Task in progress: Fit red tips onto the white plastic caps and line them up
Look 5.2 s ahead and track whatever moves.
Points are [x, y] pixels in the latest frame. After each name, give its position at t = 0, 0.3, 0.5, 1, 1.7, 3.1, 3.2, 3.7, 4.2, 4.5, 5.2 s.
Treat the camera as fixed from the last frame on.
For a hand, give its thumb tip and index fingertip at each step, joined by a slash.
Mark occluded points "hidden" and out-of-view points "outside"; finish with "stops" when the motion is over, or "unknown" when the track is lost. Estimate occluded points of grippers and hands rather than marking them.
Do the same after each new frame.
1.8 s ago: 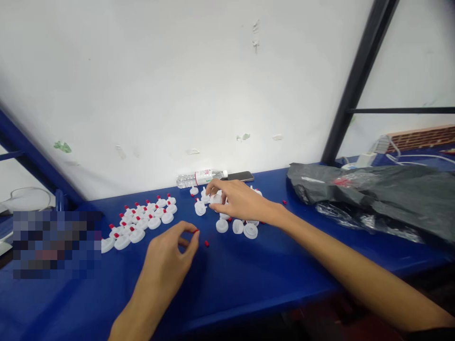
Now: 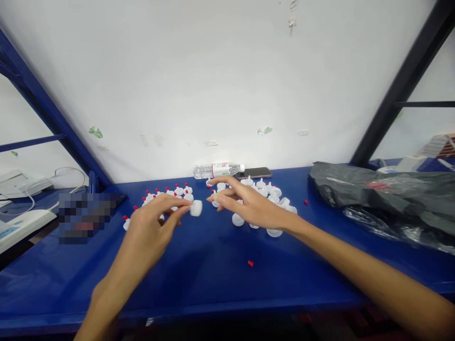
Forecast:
white plastic cap: [196, 207] [168, 226] [171, 219] stops
white plastic cap: [238, 219] [238, 219] [238, 219] [238, 218] [228, 231] [201, 229] [192, 224] [184, 216] stops
white plastic cap: [216, 202] [216, 202] [216, 202] [216, 202] [216, 202] [216, 202] [216, 202] [216, 199] [212, 206] [208, 206] [209, 207]
small red tip: [187, 207] [175, 210] [169, 212] stops
small red tip: [250, 263] [250, 263] [250, 263] [250, 263] hidden hidden hidden [181, 207] stops
left hand: [188, 207]/[192, 207] [166, 218]/[171, 222] [167, 214]/[175, 211] [226, 272]/[228, 261] [206, 231]/[213, 235] [197, 222]/[204, 222] [189, 218]/[195, 217] [181, 209]/[185, 208] [181, 209]/[184, 204] [183, 207]/[185, 203] [206, 213]/[210, 205]
right hand: [218, 199]/[208, 186] [223, 189]/[212, 181] [222, 192]/[211, 184] [233, 218]/[240, 212] [224, 242]/[222, 226] [215, 238]/[203, 209] [215, 231]/[204, 208] [226, 208]/[216, 203] [225, 212]/[215, 210] [222, 220]/[210, 214] [293, 199]/[283, 193]

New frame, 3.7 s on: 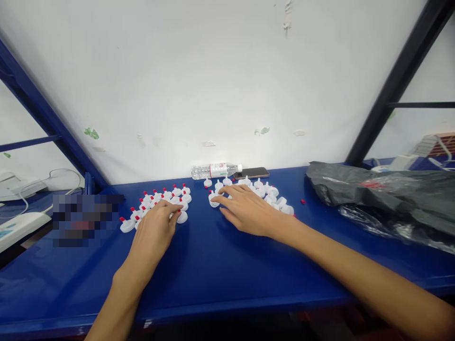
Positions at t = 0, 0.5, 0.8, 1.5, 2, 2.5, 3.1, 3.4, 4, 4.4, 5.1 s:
white plastic cap: [214, 200] [210, 206] [206, 207] [207, 207] [215, 196] [208, 247] [202, 250] [203, 250] [202, 251] [202, 250] [203, 238]
white plastic cap: hidden hidden hidden hidden hidden hidden hidden hidden [285, 211] [283, 214] [285, 237]
white plastic cap: hidden hidden hidden [287, 211] [293, 208] [310, 221] hidden hidden hidden hidden [310, 223]
left hand: [179, 210]/[183, 209] [179, 210]/[182, 204] [180, 208]/[183, 204] [204, 213]/[208, 205] [213, 212]/[216, 210] [209, 243]/[216, 242] [204, 249]/[209, 250] [204, 249]/[210, 250] [204, 248]/[211, 252] [205, 248]/[212, 250] [207, 250]/[215, 240]
right hand: [223, 208]/[214, 203] [223, 212]/[213, 210] [220, 220]/[208, 215] [289, 199]/[280, 193] [294, 211]/[289, 203] [310, 223]/[317, 226] [284, 216]/[282, 214] [286, 217]/[288, 219] [287, 217]/[293, 227] [280, 220]/[295, 231] [309, 200]/[304, 199]

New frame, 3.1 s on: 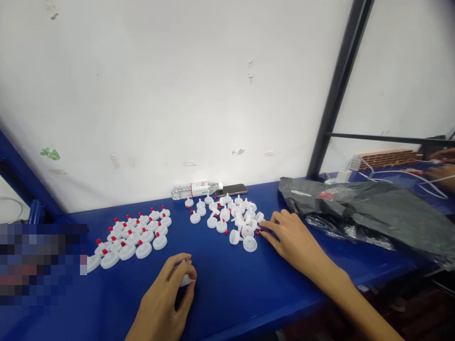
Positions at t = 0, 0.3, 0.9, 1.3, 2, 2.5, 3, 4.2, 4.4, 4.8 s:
white plastic cap: [186, 279] [186, 280] [186, 280] [187, 279] [186, 266] [185, 278] [196, 282] [197, 286] [197, 284] [142, 265]
white plastic cap: hidden hidden [262, 227] [260, 230] [263, 252] stops
small red tip: [277, 215] [277, 215] [277, 215] [277, 215] [277, 215] [248, 235] [197, 270] [200, 277] [201, 276] [142, 276]
left hand: [187, 278]/[193, 278] [187, 279]/[193, 279] [187, 277]/[194, 281] [188, 277]/[195, 278] [190, 279]/[199, 266] [190, 277]/[196, 255] [196, 289]/[195, 249] [201, 293]/[205, 266] [200, 291]/[207, 270] [143, 268]/[145, 257]
right hand: [263, 231]/[262, 229] [265, 232]/[267, 233] [266, 231]/[272, 241] [260, 235]/[274, 245] [283, 213]/[279, 213] [279, 206]/[280, 209] [201, 272]/[196, 278] [205, 280]/[199, 283] [209, 276]/[202, 273] [211, 269]/[208, 275]

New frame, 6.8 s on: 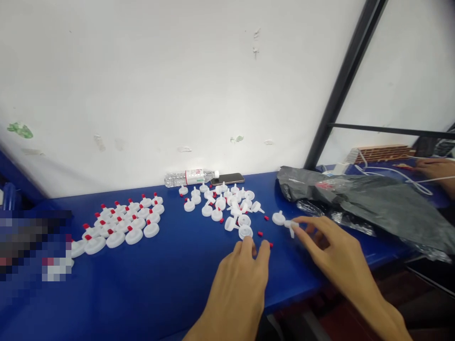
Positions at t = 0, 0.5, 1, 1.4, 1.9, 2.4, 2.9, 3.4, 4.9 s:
white plastic cap: [291, 226] [296, 230] [243, 259] [238, 272] [239, 287] [175, 282] [83, 269] [81, 265] [81, 265]
white plastic cap: [245, 232] [245, 232] [245, 232] [245, 232] [245, 232] [245, 232] [245, 232] [245, 232] [271, 260]
small red tip: [271, 245] [250, 255] [220, 269] [224, 271] hidden hidden hidden hidden [71, 257]
left hand: [251, 265]/[266, 243] [265, 266]/[270, 256] [220, 269]/[228, 262] [221, 274]/[233, 269] [235, 288]/[244, 289] [180, 264]/[188, 268] [81, 255]/[89, 252] [109, 252]/[105, 244] [231, 261]/[239, 261]
right hand: [293, 228]/[292, 221] [294, 233]/[299, 233] [242, 271]/[239, 249] [235, 287]/[232, 263] [232, 312]/[226, 277] [237, 290]/[229, 261] [237, 277]/[229, 264] [247, 245]/[246, 229] [271, 246]/[268, 243]

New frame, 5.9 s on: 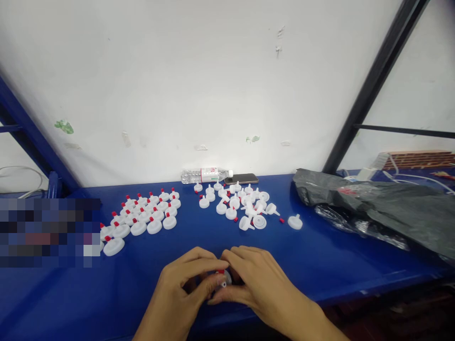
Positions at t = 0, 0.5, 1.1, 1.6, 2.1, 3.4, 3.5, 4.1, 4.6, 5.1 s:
white plastic cap: [224, 279] [227, 285] [172, 251] [133, 241] stops
white plastic cap: [245, 223] [245, 223] [245, 223] [245, 223] [245, 223] [236, 267] [237, 265] [240, 267] [236, 275] [237, 276]
small red tip: [220, 271] hidden hidden hidden [129, 231] stops
small red tip: [236, 220] [236, 220] [236, 220] [236, 220] [236, 220] hidden hidden [227, 259] [235, 267] hidden
left hand: [221, 272]/[229, 274] [228, 280]/[241, 286] [171, 243]/[179, 239] [131, 232]/[136, 230] [132, 228]/[129, 219] [211, 240]/[217, 245] [206, 248]/[213, 254] [223, 262]/[232, 261] [232, 268]/[247, 266] [233, 270]/[250, 265]
right hand: [211, 306]/[223, 278] [210, 301]/[229, 286] [213, 294]/[215, 263] [219, 278]/[217, 269] [247, 238]/[239, 225] [237, 275]/[231, 271] [237, 271]/[231, 268] [239, 250]/[255, 269] [240, 255]/[248, 273] [241, 252]/[243, 269]

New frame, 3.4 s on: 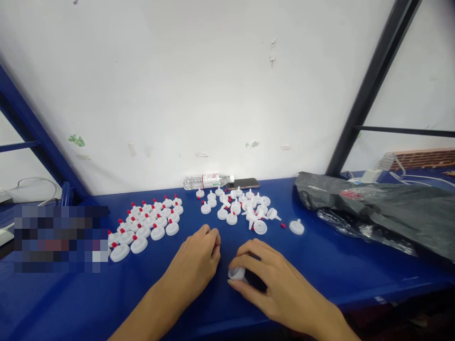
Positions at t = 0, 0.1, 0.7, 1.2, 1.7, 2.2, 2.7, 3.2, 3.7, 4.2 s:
white plastic cap: [237, 273] [237, 271] [240, 273] [236, 281] [236, 282] [189, 255] [159, 241] stops
small red tip: hidden hidden [226, 265] [233, 272] hidden hidden hidden hidden hidden [153, 232]
left hand: [212, 245]/[218, 250] [207, 254]/[214, 259] [222, 267]/[232, 266] [231, 273]/[246, 272] [232, 275]/[249, 271] [185, 248]/[191, 247] [155, 234]/[157, 235] [153, 232]/[154, 228] [201, 223]/[205, 219] [231, 215]/[232, 218]
right hand: [237, 281]/[230, 276] [237, 277]/[231, 273] [239, 255]/[255, 275] [241, 260]/[248, 279] [241, 258]/[244, 275] [240, 255]/[251, 277] stops

